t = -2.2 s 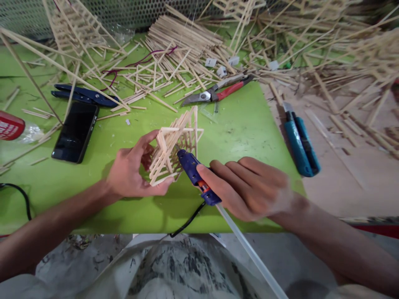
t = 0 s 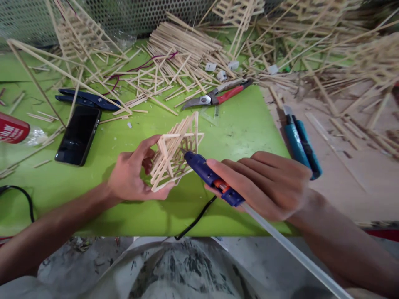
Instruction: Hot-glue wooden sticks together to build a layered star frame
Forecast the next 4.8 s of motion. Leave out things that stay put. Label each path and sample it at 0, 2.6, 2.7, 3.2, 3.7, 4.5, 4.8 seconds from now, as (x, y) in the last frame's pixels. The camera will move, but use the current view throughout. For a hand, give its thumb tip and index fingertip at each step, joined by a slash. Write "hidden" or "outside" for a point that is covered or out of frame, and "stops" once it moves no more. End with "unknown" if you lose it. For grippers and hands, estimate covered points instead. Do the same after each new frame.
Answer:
layered wooden stick star: (175, 153) (175, 161) stops
blue hot glue gun: (213, 178) (207, 182) (206, 182) stops
left hand: (168, 181)/(166, 141) (173, 205)/(167, 138) stops
right hand: (216, 177)/(206, 167) (211, 180)/(202, 166) (212, 182)/(201, 169) (212, 182)/(203, 170) (212, 186)/(200, 172) (214, 186)/(200, 172) (209, 186)/(202, 170)

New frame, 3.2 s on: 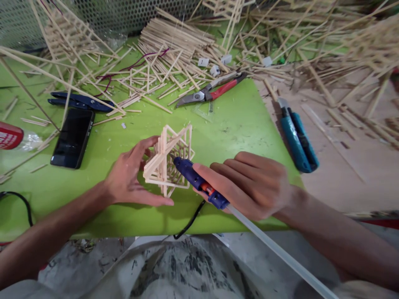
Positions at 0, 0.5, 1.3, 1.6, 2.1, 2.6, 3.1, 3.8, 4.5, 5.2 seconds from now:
blue hot glue gun: (201, 182) (200, 183) (198, 183) (199, 183) (200, 182) (204, 180) (211, 172) (233, 159) (224, 159) (219, 158)
left hand: (169, 204)/(161, 138) (169, 204)/(161, 137) (168, 203)/(161, 138) (168, 203)/(160, 137) (169, 202)/(161, 138) (170, 205)/(161, 138) (169, 203)/(161, 137) (169, 193)/(157, 137) (165, 187)/(155, 140) (165, 189)/(156, 143)
right hand: (205, 180)/(195, 169) (205, 184)/(193, 171) (207, 184)/(193, 171) (202, 184)/(194, 169) (201, 183)/(192, 169) (203, 177)/(189, 172) (203, 178)/(197, 160) (219, 164)/(216, 152) (213, 166)/(214, 153) (206, 164)/(209, 153)

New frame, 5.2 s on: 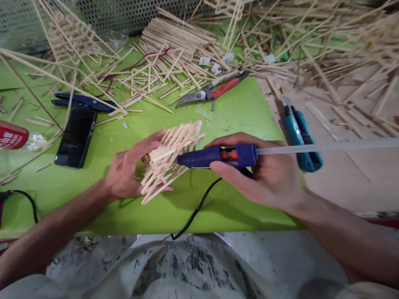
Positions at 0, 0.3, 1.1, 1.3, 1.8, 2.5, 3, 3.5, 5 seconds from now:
blue hot glue gun: (220, 157) (219, 159) (219, 161) (218, 161) (218, 162) (225, 164) (218, 167) (212, 180) (202, 189)
left hand: (166, 188)/(157, 142) (167, 189)/(158, 142) (169, 186)/(160, 140) (169, 186)/(159, 140) (170, 187)/(162, 141) (169, 190)/(158, 140) (171, 193)/(162, 139) (173, 199)/(158, 135) (176, 192)/(166, 137)
right hand: (207, 163)/(210, 152) (207, 165)/(210, 154) (210, 167)/(209, 153) (209, 167)/(207, 154) (208, 168)/(207, 154) (213, 168)/(208, 157) (205, 172)/(202, 157) (204, 185)/(197, 176) (213, 190)/(198, 178)

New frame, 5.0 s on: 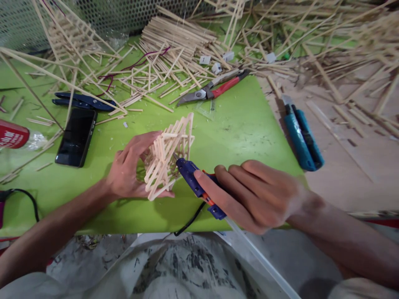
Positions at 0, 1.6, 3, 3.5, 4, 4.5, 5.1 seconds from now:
blue hot glue gun: (201, 188) (215, 177) (213, 169) stops
left hand: (176, 190)/(166, 136) (177, 199)/(163, 133) (169, 192)/(160, 133) (167, 195)/(162, 134) (166, 201)/(161, 134) stops
right hand: (213, 188)/(198, 177) (209, 177)/(203, 162) (203, 175)/(202, 158) stops

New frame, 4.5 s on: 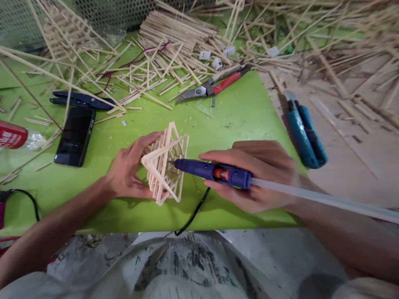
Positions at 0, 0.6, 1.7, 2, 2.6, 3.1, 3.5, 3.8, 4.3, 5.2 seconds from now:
blue hot glue gun: (214, 172) (216, 169) (212, 174) (211, 173) (214, 172) (208, 176) (198, 187) (196, 189) (200, 188) (201, 188)
left hand: (167, 200)/(161, 132) (167, 199)/(163, 132) (166, 200)/(164, 138) (167, 198)/(166, 140) (167, 201)/(168, 138) (171, 201)/(165, 165) (165, 193)/(157, 163) (165, 194)/(156, 166) (163, 194)/(151, 168) (161, 196)/(151, 171)
right hand: (206, 178)/(200, 161) (205, 177)/(202, 158) (203, 181)/(198, 162) (203, 181)/(198, 163) (202, 179)/(199, 158) (201, 181)/(199, 160) (204, 189)/(193, 174) (203, 195)/(191, 176) (208, 193)/(194, 178) (205, 189)/(195, 174)

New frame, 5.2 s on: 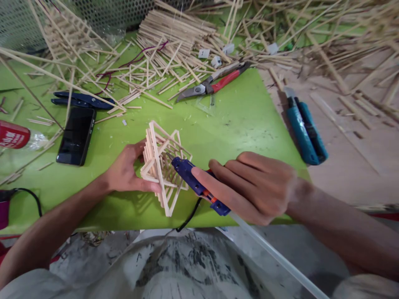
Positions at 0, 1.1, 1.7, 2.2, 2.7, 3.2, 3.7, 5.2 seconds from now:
layered wooden stick star: (165, 166) (163, 161) (146, 151) (143, 143) (157, 155) (157, 159) stops
blue hot glue gun: (201, 184) (248, 141) (261, 116) (266, 110) (245, 115) (234, 115) (233, 116) (229, 118)
left hand: (161, 193)/(151, 169) (153, 192)/(161, 145) (152, 193)/(141, 119) (149, 170)/(132, 113) (160, 171)/(152, 128) (135, 145)/(146, 130) (90, 114)/(90, 111) (115, 127)/(119, 102)
right hand: (205, 186)/(194, 171) (231, 140)/(222, 128) (269, 104)/(249, 111) (275, 87)/(258, 112) (232, 106)/(232, 96) (225, 109)/(225, 97) (224, 109)/(223, 96) (219, 114)/(222, 104)

